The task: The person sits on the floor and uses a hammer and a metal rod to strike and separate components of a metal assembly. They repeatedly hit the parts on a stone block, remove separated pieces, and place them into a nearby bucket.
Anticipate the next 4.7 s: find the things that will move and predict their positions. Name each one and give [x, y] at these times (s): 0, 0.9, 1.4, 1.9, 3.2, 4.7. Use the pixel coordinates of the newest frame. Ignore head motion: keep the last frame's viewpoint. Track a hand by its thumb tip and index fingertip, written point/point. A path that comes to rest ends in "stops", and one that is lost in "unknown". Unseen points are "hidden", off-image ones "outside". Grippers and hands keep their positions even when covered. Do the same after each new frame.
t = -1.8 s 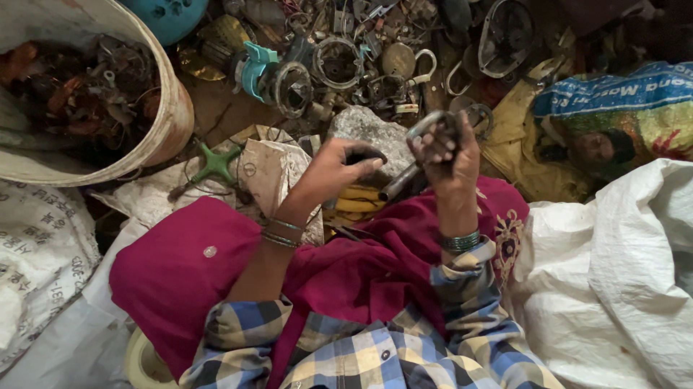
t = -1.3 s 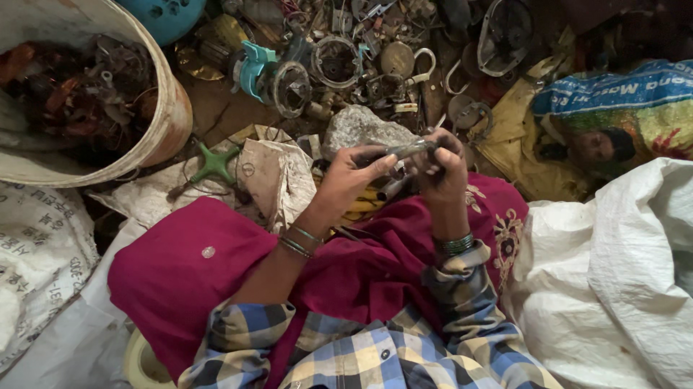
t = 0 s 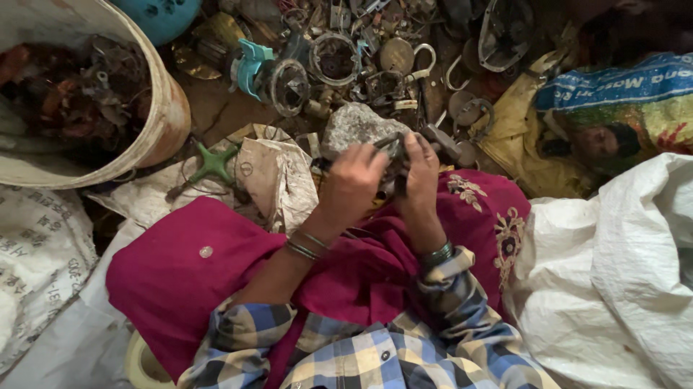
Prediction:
dark metal motor part with copper coil: [392, 158] [393, 174] [372, 154] [362, 158] [393, 184] [379, 125]
left hand: [381, 167]/[382, 158] [390, 180]/[385, 163] [361, 160]/[363, 137] [358, 160]/[346, 144] [391, 202]/[381, 191] [374, 132]/[368, 117]
right hand: [412, 136]/[405, 139] [415, 138]/[409, 159] [372, 162]/[381, 142] [363, 167]/[367, 151] [399, 147]/[394, 161] [405, 102]/[393, 108]

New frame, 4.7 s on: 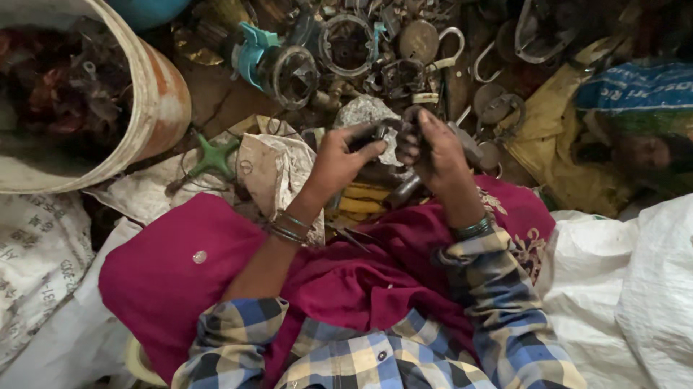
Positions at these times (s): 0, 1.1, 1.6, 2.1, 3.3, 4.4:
dark metal motor part with copper coil: [392, 136] [390, 145] [392, 154] [381, 144] [381, 143] [378, 157]
left hand: [385, 145]/[381, 124] [373, 140]/[385, 139] [374, 144]/[388, 140] [370, 141]/[375, 129] [378, 149]/[376, 138] [386, 173]/[366, 143]
right hand: [424, 112]/[409, 118] [414, 143]/[407, 129] [421, 159]/[401, 147] [401, 150]/[398, 142] [394, 160]/[396, 170] [386, 153]/[392, 156]

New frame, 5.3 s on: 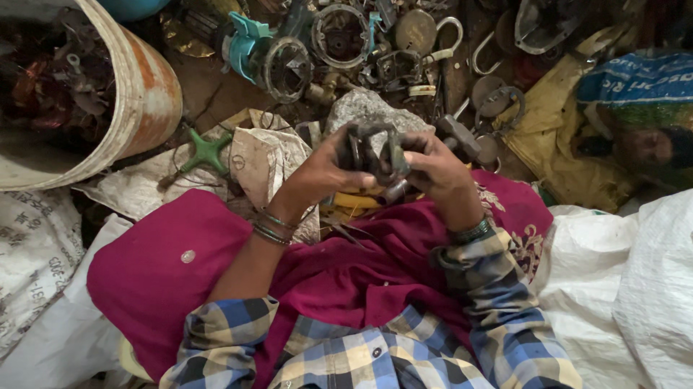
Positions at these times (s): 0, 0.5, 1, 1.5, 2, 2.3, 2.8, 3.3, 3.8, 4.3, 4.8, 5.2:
metal-handled hammer: [446, 148] [446, 148] [446, 148] [446, 148] [446, 148] [446, 148] [446, 148] [446, 148] [446, 148] [446, 148] [445, 172] [453, 178]
dark metal motor part with copper coil: [376, 152] [373, 149] [371, 143] [378, 164] [384, 177] [370, 169] [366, 151] [364, 141] [340, 130] stops
left hand: [377, 180]/[379, 130] [377, 181]/[377, 136] [378, 167]/[376, 133] [376, 168]/[385, 137] [363, 171]/[386, 149] [365, 142]/[380, 152] [348, 118]/[361, 129] [352, 122]/[359, 126] [319, 114]/[330, 116] [326, 129]/[316, 119] [329, 133]/[316, 129] [329, 135]/[317, 128]
right hand: [405, 158]/[387, 153] [397, 157]/[383, 149] [392, 152]/[383, 144] [406, 175]/[387, 170] [408, 190]/[387, 180] [385, 180]/[373, 175] [380, 162]/[370, 137] [391, 144]/[396, 139] [480, 103]/[507, 75] [426, 180]/[417, 176] [460, 160]/[442, 168] [441, 190]/[441, 194]

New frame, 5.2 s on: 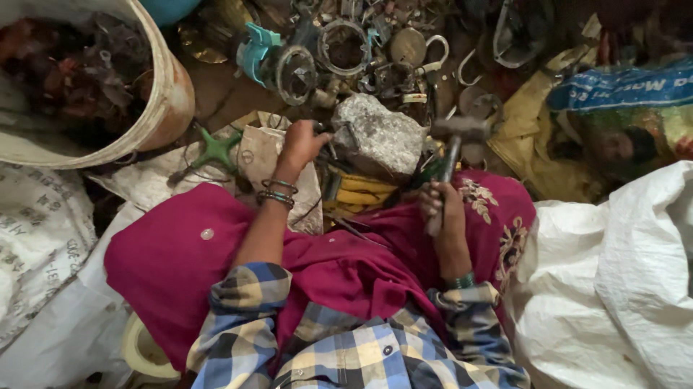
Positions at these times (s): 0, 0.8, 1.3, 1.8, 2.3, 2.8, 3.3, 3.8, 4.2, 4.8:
metal-handled hammer: [450, 162] [395, 165] [368, 163] [441, 131] [408, 159] [408, 157] [405, 159] [448, 133] [407, 145] [405, 153]
left hand: [332, 136]/[320, 130] [333, 134]/[318, 130] [333, 131]/[319, 121] [333, 132]/[322, 127] [332, 137]/[338, 107] [333, 127]/[338, 111] [331, 128]/[321, 125] stops
right hand: [437, 183]/[437, 187] [388, 219]/[395, 200] [370, 209]/[373, 187] [404, 200]/[419, 174] [402, 198]/[405, 190] [399, 198]/[404, 189] [395, 206]/[398, 194] [413, 202]/[424, 187] [398, 216]/[403, 189] [402, 215]/[406, 195]

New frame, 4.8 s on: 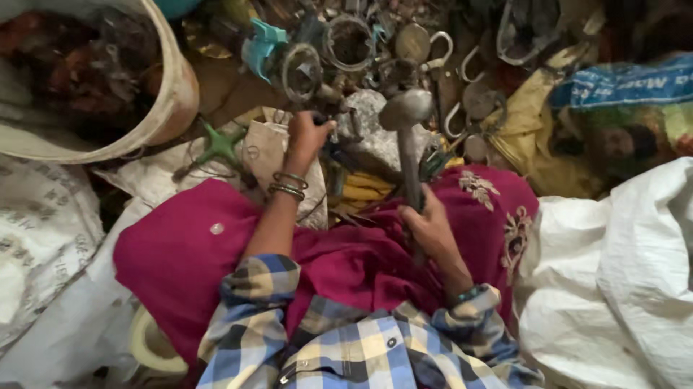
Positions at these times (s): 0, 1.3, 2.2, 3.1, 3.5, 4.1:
metal-handled hammer: [408, 153] [390, 158] [396, 168] stops
dark metal motor part with copper coil: [341, 124] [340, 130] [380, 124] [380, 137] stops
left hand: [337, 128]/[325, 124] [338, 124]/[327, 121] [367, 122]/[370, 117] [369, 129]/[373, 122] [380, 136]/[379, 124] [370, 127]/[367, 120]
right hand: [404, 215]/[408, 195] [388, 201]/[393, 182] [413, 129]/[411, 121] [403, 138]/[392, 131] stops

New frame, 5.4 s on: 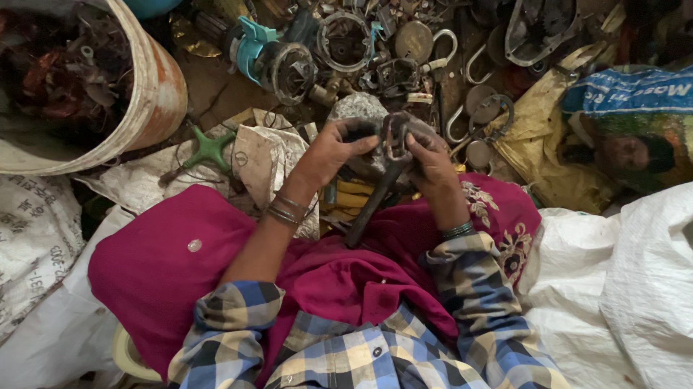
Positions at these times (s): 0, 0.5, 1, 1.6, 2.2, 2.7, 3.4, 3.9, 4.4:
dark metal motor part with copper coil: [393, 137] [417, 120] [384, 139] [391, 142] [388, 131] [443, 116] [387, 137] [390, 148] [376, 126]
left hand: [371, 141]/[377, 132] [332, 118]/[322, 96] [380, 145]/[379, 138] [372, 139]/[382, 138] [371, 126]/[363, 135] [329, 118]/[314, 99] [380, 148]/[376, 137] [389, 158]/[387, 141] [358, 119]/[361, 112]
right hand: [408, 135]/[401, 128] [428, 123]/[418, 117] [401, 141]/[392, 137] [409, 138]/[399, 133] [405, 135]/[399, 127] [444, 122]/[438, 117] [394, 150]/[393, 137] [391, 151]/[397, 129] [403, 144]/[399, 131]

